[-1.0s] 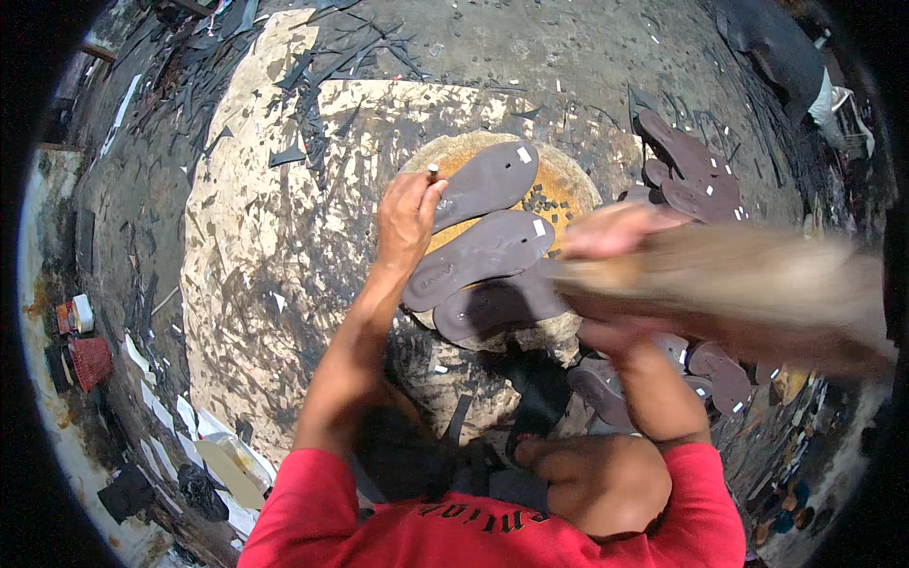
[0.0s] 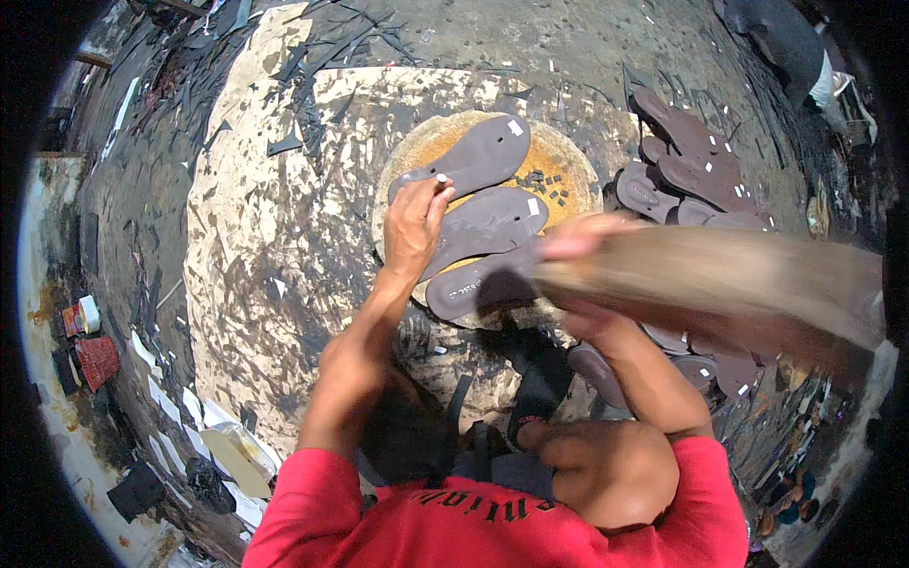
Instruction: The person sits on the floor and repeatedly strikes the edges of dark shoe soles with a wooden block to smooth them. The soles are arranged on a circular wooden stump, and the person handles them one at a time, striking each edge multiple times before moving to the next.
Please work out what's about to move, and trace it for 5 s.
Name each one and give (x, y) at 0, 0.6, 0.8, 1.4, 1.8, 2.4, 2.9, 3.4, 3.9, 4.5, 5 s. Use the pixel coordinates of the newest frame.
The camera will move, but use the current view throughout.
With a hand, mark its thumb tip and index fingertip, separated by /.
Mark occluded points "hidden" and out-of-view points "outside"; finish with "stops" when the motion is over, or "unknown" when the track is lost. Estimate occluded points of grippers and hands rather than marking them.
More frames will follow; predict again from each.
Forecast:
wooden block mallet: (710, 284) (526, 200) (623, 165) (503, 257) (681, 226) (533, 271) (549, 317) (532, 305) (673, 282) (528, 302) (555, 158)
small metal hole punch: (442, 180) (399, 214) (411, 217) (407, 225) (426, 233) (443, 238) (470, 253) (455, 269) (467, 274) (449, 256) hidden
dark brown shoe sole: (490, 283) (490, 283) (490, 283) (490, 283) (490, 283) (490, 283) (490, 283) (490, 283) (490, 283) (490, 283) (501, 266)
left hand: (443, 201)/(440, 194) (412, 219)/(419, 219) (419, 221)/(420, 223) (416, 224)/(418, 225) (440, 251)/(436, 243) (456, 245)/(460, 246) (469, 270)/(465, 262) (468, 279)/(469, 272) (477, 289)/(473, 282) (471, 275)/(469, 271) (470, 282)/(463, 265)
right hand: (541, 252)/(544, 196) (551, 235)/(534, 257) (638, 210)/(586, 203) (519, 284)/(506, 291) (649, 285)/(599, 278) (545, 298)/(530, 313) (577, 371)/(555, 313) (546, 329)/(529, 338) (695, 315)/(647, 310) (544, 331)/(532, 336) (558, 199)/(577, 193)

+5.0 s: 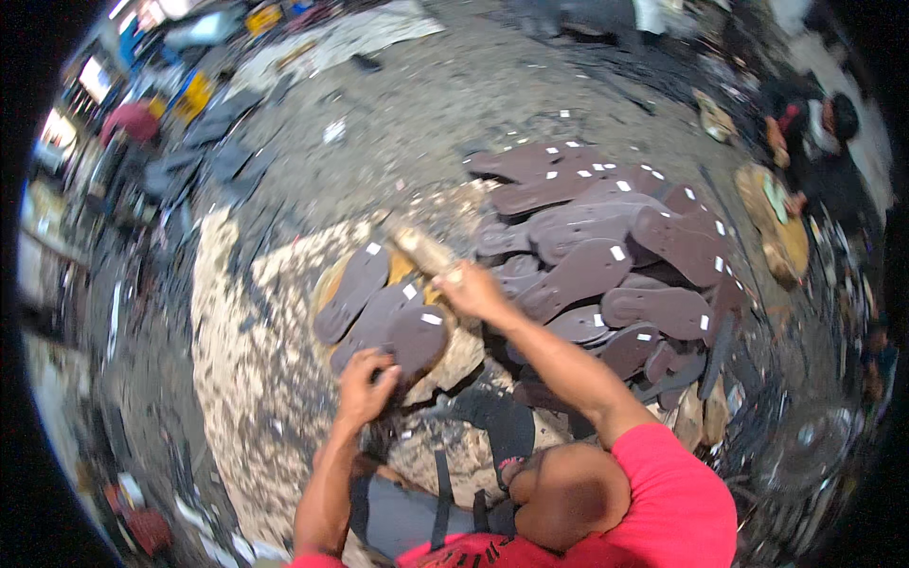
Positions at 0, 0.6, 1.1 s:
dark brown shoe sole: (352, 291) (369, 274) hidden
dark brown shoe sole: (375, 321) (352, 276) hidden
dark brown shoe sole: (408, 349) (335, 283) (353, 305)
left hand: (396, 371)/(388, 362) (334, 322)/(327, 320) (358, 338)/(349, 333)
right hand: (436, 282)/(459, 269) (445, 304)/(462, 275) (410, 332)/(419, 311)

